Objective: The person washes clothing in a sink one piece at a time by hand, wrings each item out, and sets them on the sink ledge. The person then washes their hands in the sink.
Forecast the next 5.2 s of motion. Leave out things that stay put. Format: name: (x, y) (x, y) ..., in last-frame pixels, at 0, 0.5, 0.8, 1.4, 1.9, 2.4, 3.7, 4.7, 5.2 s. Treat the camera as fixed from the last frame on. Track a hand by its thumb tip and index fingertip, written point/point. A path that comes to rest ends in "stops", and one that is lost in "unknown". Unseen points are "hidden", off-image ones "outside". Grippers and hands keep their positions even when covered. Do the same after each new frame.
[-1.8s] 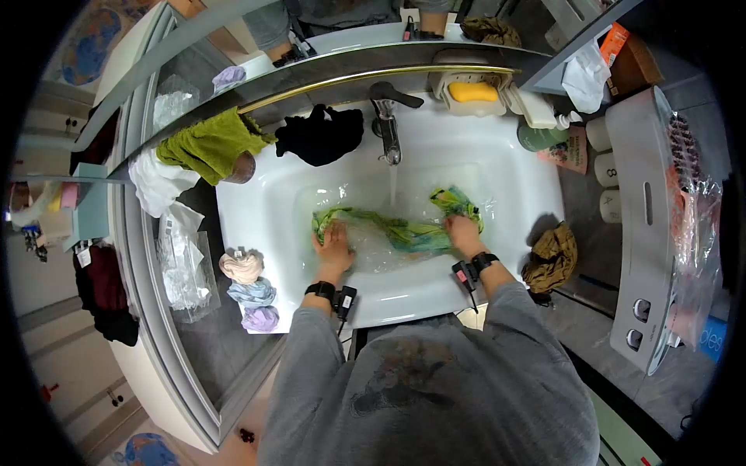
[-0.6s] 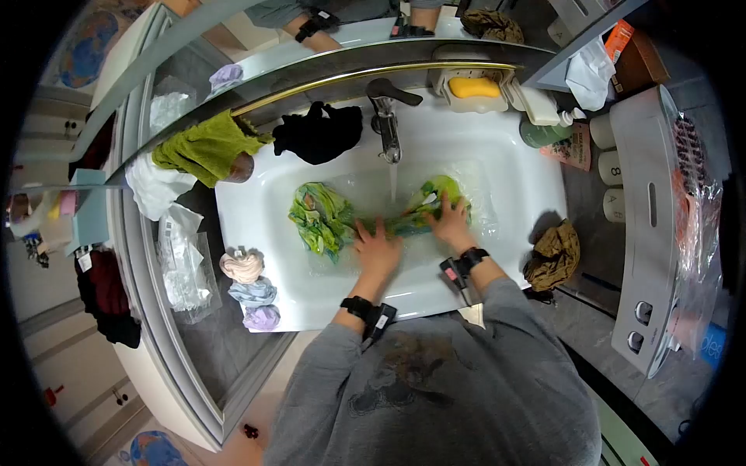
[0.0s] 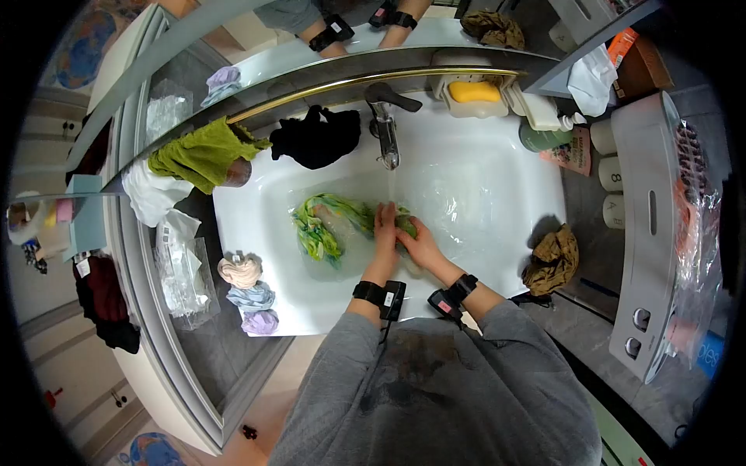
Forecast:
green patterned cloth: (357, 216) (364, 209) (383, 212) (373, 213) (395, 226) (378, 240) (367, 258) (367, 239) (374, 258)
left hand: (390, 206)/(383, 200) (397, 212)/(398, 214) (398, 224)/(387, 218) (375, 217)/(371, 214) (364, 231)/(368, 231) (349, 228)/(341, 221) (314, 256)/(324, 245) (340, 261)/(341, 249) (287, 247)/(300, 231)
right hand: (400, 227)/(402, 213) (414, 223)/(415, 227) (462, 213)/(471, 211) (377, 251)/(384, 215) (388, 247)/(389, 248) (368, 220)/(384, 196) (391, 235)/(387, 223) (380, 252)/(379, 238) (447, 226)/(434, 210)

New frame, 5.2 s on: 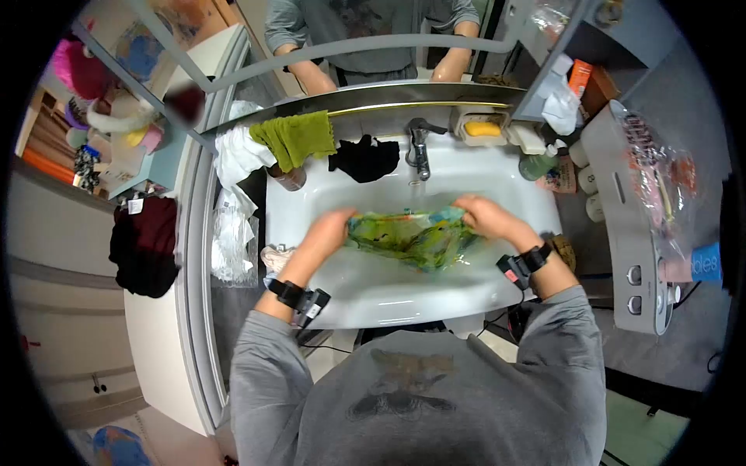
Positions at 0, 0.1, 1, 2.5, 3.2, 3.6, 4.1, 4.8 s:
green patterned cloth: (410, 236) (426, 230) (511, 180) (412, 244) (431, 210) (426, 214) (418, 225) (419, 226)
left hand: (343, 222)/(355, 210) (343, 204)/(357, 192) outside (402, 256)/(406, 238) (412, 224)/(413, 210) (402, 230)/(403, 214) (413, 250)/(414, 228) (401, 220)/(405, 208)
right hand: (465, 214)/(455, 204) (495, 197)/(484, 186) (658, 80)/(641, 27) (420, 254)/(417, 235) (450, 153)/(440, 131) (453, 177)/(448, 152) (422, 245)/(422, 226) (433, 225)/(420, 201)

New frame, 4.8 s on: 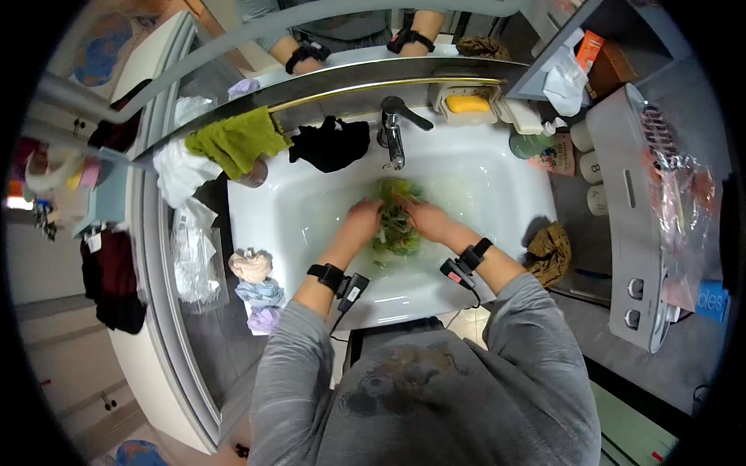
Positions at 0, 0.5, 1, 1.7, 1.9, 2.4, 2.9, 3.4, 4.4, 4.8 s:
green patterned cloth: (396, 219) (402, 258) (488, 180) (429, 264) (419, 252) (349, 251) (361, 250) (359, 240) (359, 233) (372, 236)
left hand: (376, 213)/(379, 198) (407, 212)/(378, 139) (433, 227)/(412, 191) (394, 222)/(398, 181) (412, 241)/(414, 203) (298, 215)/(314, 207) (325, 223)/(347, 213) (351, 221)/(347, 214) (347, 213)/(363, 213) (370, 251)/(340, 220)
right hand: (412, 218)/(396, 191) (439, 172)/(428, 156) (608, 148)/(588, 108) (449, 224)/(438, 227) (425, 212)/(386, 222) (393, 224)/(370, 220) (385, 235)/(362, 248) (386, 219)/(356, 226) (380, 231)/(384, 214) (401, 212)/(382, 211)

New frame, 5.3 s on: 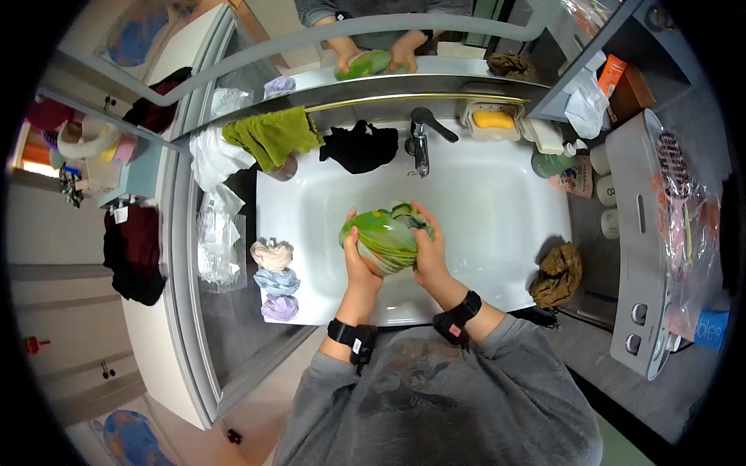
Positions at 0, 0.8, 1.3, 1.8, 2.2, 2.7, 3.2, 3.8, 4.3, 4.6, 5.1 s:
green patterned cloth: (386, 239) (387, 280) (380, 277) (311, 225) (269, 212) stops
brown shorts: (557, 275) (557, 275) (557, 275) (557, 275) (557, 275) (557, 275) (562, 268) (475, 233) (421, 236) (407, 253) (395, 235)
left hand: (349, 224)/(365, 212) (406, 252)/(396, 260) (390, 245)/(386, 254) (269, 208)/(275, 208) (288, 227)/(270, 215) (304, 206)/(283, 190) (451, 240)/(444, 225) (463, 229)/(454, 205) (423, 236)/(418, 221) (396, 265)/(401, 245) (384, 258)/(399, 242)
right hand: (414, 225)/(411, 208) (390, 286)/(391, 279) (388, 282)/(385, 274) (328, 239)/(321, 210) (284, 221)/(285, 200) (375, 210)/(375, 195) (557, 269)/(571, 260) (512, 245)/(515, 234) (444, 252)/(437, 221) (442, 274)/(437, 261) (421, 265)/(410, 257)

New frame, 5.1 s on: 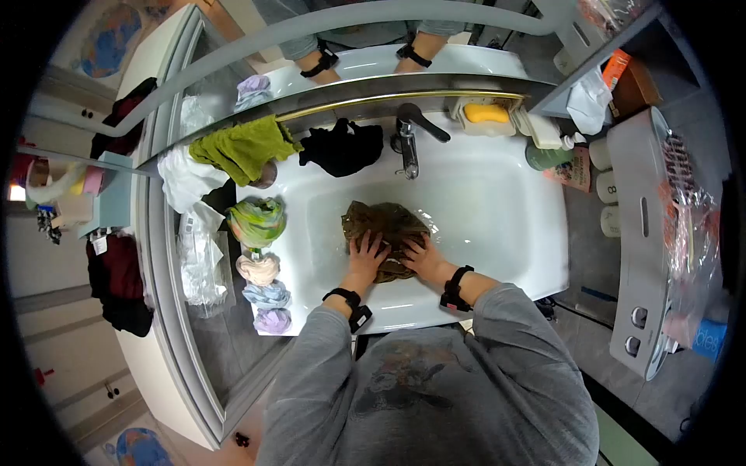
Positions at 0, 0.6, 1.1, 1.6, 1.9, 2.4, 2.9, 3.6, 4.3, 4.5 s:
brown shorts: (385, 235) (387, 232) (403, 262) (422, 345) outside (394, 293) (353, 325) (395, 258) (395, 235) (393, 234)
left hand: (375, 261)/(389, 244) (373, 257)/(385, 243) (372, 276)/(371, 267) (253, 277)/(224, 276) (126, 349)/(101, 367) (312, 297)/(324, 297) (222, 342)/(224, 345) (327, 262)/(347, 246) (376, 250)/(382, 238) (376, 249)/(381, 239)
right hand: (414, 266)/(401, 258) (418, 261)/(411, 255) (454, 252)/(454, 250) (628, 213)/(657, 197) (683, 249)/(720, 247) (432, 308)/(430, 286) (526, 215)/(532, 194) (460, 242)/(464, 233) (412, 251)/(410, 240) (416, 254)/(415, 248)

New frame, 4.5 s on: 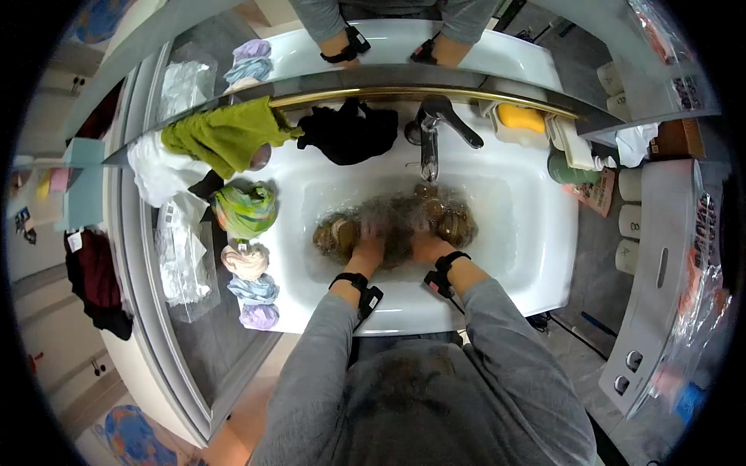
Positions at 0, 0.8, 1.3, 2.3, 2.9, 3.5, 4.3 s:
brown shorts: (394, 228) (388, 279) (529, 231) (392, 283) (370, 274) (371, 259) (369, 252)
left hand: (374, 242)/(380, 232) (390, 289)/(353, 219) (434, 245)/(411, 206) (376, 287)/(394, 271) (342, 239)/(363, 234) (342, 234)/(347, 222) (357, 221)/(368, 221)
right hand: (417, 253)/(417, 246) (404, 325)/(412, 308) (620, 336)/(626, 306) (403, 250)/(384, 243) (393, 261)/(371, 272) (406, 238)/(382, 236) (385, 272)/(376, 250)

